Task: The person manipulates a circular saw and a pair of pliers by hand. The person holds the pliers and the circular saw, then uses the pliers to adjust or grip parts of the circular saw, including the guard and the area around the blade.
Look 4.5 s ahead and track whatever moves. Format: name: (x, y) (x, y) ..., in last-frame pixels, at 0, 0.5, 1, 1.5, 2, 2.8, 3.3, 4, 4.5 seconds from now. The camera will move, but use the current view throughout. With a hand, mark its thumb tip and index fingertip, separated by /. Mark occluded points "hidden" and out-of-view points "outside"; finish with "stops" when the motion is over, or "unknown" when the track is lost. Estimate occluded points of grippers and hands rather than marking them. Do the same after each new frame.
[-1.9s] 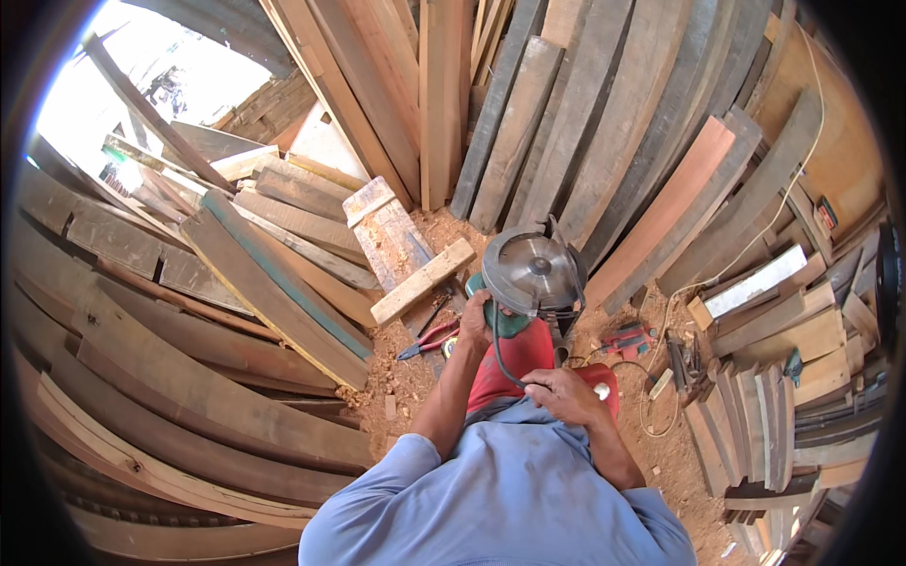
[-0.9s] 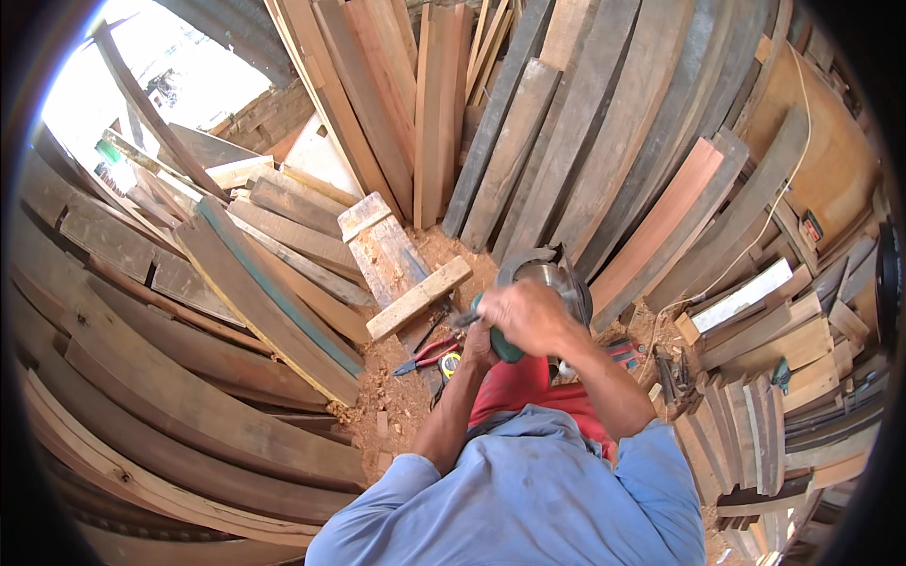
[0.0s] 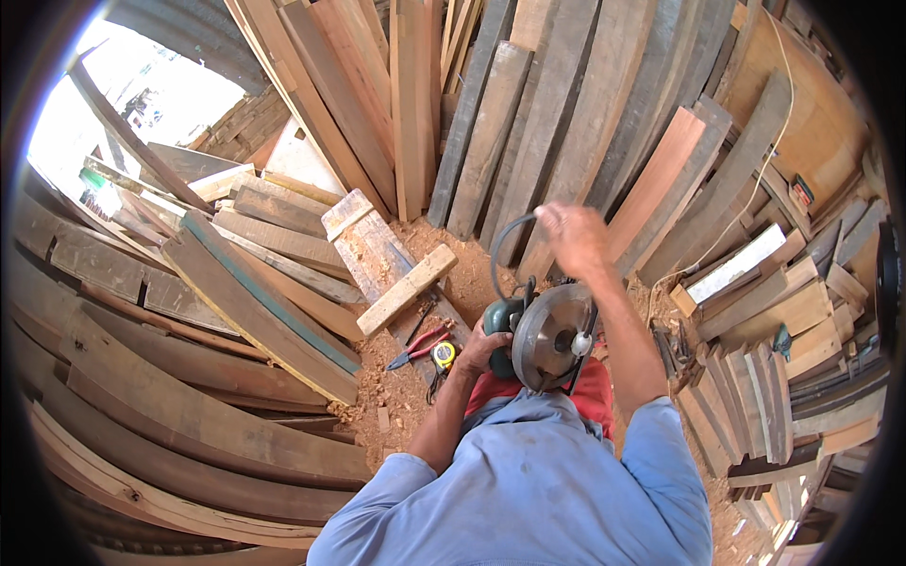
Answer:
green circular saw with black cord: (542, 337) (549, 340) (538, 354) (542, 346) (527, 354) stops
left hand: (511, 337)/(513, 305) (518, 340)/(517, 304) (520, 345)/(522, 304) (512, 352)/(518, 308) (493, 361)/(498, 324) (503, 309)/(492, 306) (499, 313)/(498, 317) (501, 321)/(500, 315) (507, 329)/(507, 313)
right hand: (543, 211)/(552, 224) (622, 242)/(609, 253) (535, 344)/(521, 323) (553, 284)/(558, 272) (521, 291)/(528, 295) (508, 297)/(519, 300) (507, 299)/(517, 299) (503, 311)/(502, 301) (503, 319)/(497, 311)

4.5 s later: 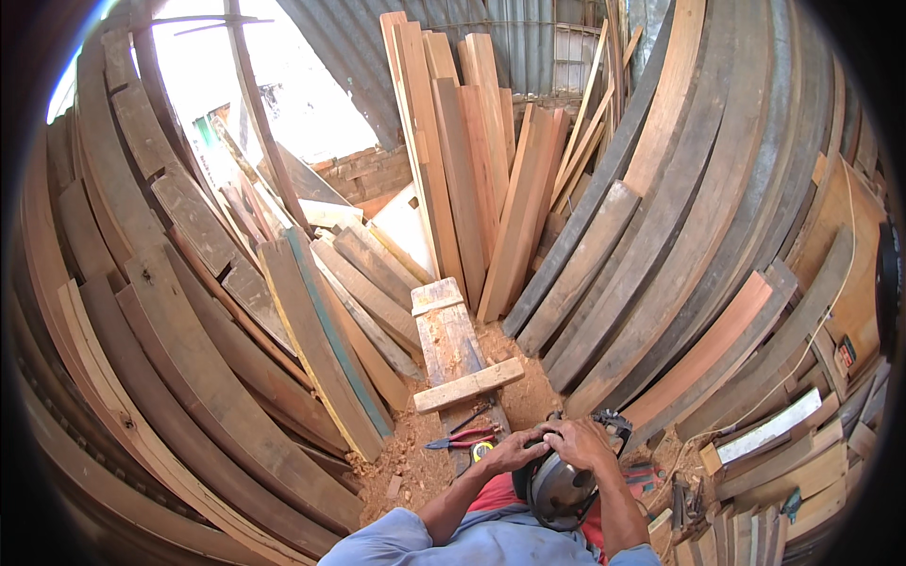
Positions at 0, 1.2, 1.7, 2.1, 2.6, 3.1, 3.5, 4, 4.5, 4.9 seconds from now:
green circular saw with black cord: (561, 478) (565, 474) (571, 469) (572, 468) (571, 453) (567, 413) (578, 416) (568, 411) (564, 405) (573, 407)
left hand: (547, 447)/(551, 434) (541, 458)/(550, 434) (557, 457)/(561, 436) (554, 465)/(562, 441) (550, 452)/(555, 433) (534, 423)/(535, 427) (536, 427)/(537, 431) (530, 421)/(529, 424) (526, 415)/(527, 418) (531, 421)/(536, 421)
right hand: (550, 438)/(545, 429) (540, 446)/(550, 435) (573, 429)/(576, 418) (573, 438)/(578, 425) (595, 431)/(600, 415) (591, 472)/(601, 452) (609, 465)/(618, 453) (578, 474)/(591, 459) (576, 476)/(571, 474) (536, 438)/(542, 432)

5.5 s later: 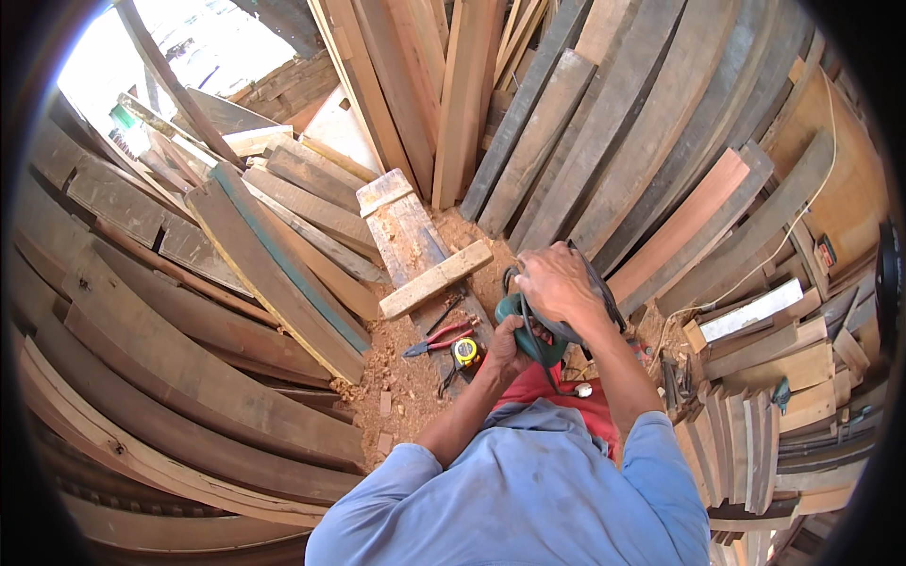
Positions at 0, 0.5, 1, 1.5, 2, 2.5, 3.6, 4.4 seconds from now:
green circular saw with black cord: (555, 308) (570, 308) (568, 303) (577, 317) (558, 302) (562, 312) (548, 325) (553, 334)
left hand: (523, 322)/(530, 321) (532, 326)/(538, 320) (529, 317)/(535, 321) (544, 321)/(547, 328) (516, 309)/(519, 317) (535, 317)/(545, 320) (518, 312)/(521, 315) (503, 337)/(508, 335)
right hand: (526, 281)/(531, 265) (517, 303)/(515, 290) (511, 356)/(519, 345) (533, 383)/(534, 384) (547, 370)/(550, 371) (548, 328)/(532, 305) (554, 273)/(535, 254) (620, 289)/(628, 279)

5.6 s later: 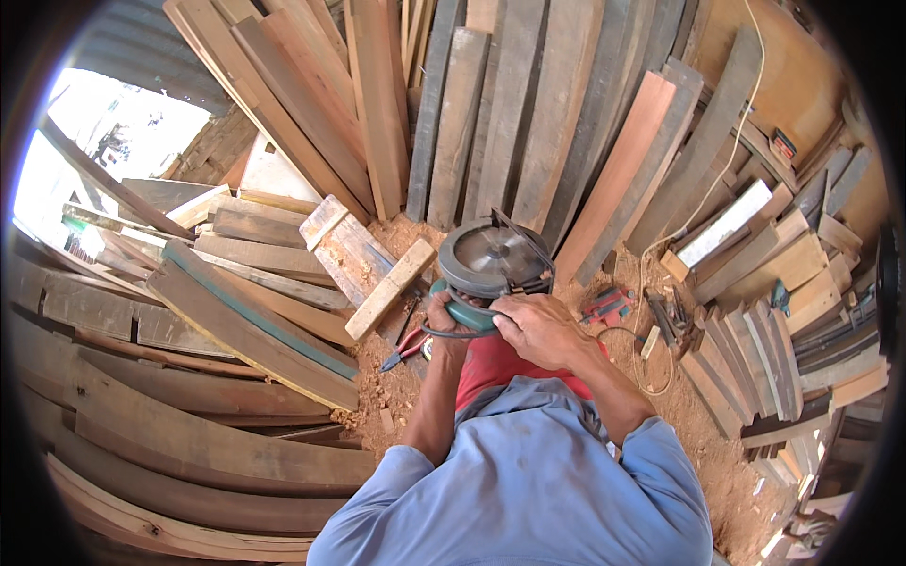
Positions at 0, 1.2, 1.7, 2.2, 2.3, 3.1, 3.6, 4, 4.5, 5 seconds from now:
green circular saw with black cord: (490, 272) (547, 307) (556, 324) (548, 317) (543, 311) (509, 301) (498, 266) (493, 263) (480, 260) (491, 260)
left hand: (449, 292)/(454, 285) (518, 328)/(522, 306) (533, 344)/(526, 308) (519, 330)/(522, 308) (510, 321)/(514, 311) (456, 324)/(469, 300) (455, 282)/(455, 288) (448, 280)/(448, 283) (441, 284)/(443, 287) (452, 277)/(452, 282)
right hand: (499, 320)/(501, 313) (592, 249)/(596, 250) (606, 268)/(609, 273) (615, 294)/(613, 300) (610, 303)/(606, 308) (581, 299)/(588, 294) (517, 342)/(516, 324) (529, 357)/(528, 354) (552, 344)/(540, 330) (546, 349)/(547, 352)

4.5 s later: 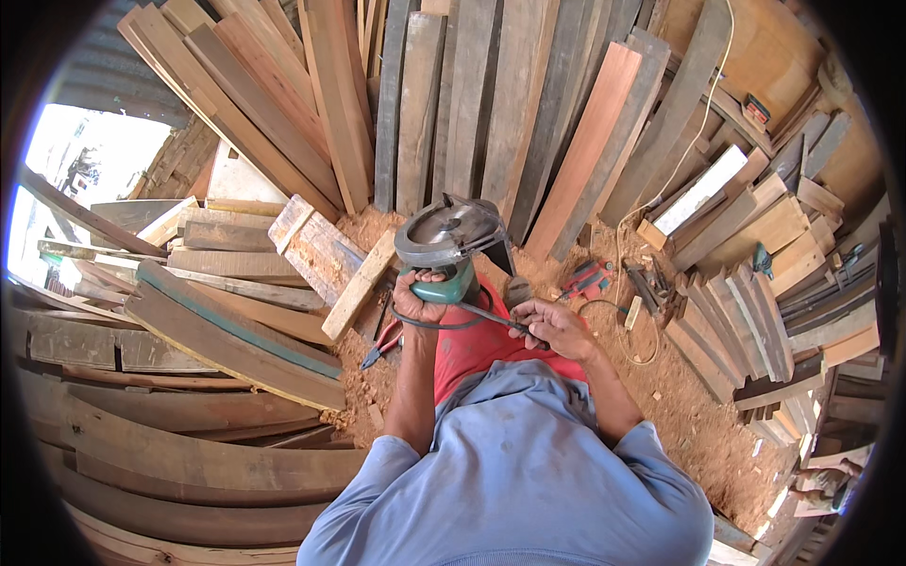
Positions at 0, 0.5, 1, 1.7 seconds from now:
green circular saw with black cord: (449, 246) (460, 244) (471, 244) (483, 253)
left hand: (411, 274)/(413, 277) (421, 267)/(422, 271) (428, 266)/(428, 272) (439, 270)/(441, 275)
right hand: (530, 326)/(515, 313) (524, 331)/(526, 334) (503, 338)/(510, 339) (499, 346)/(504, 348)

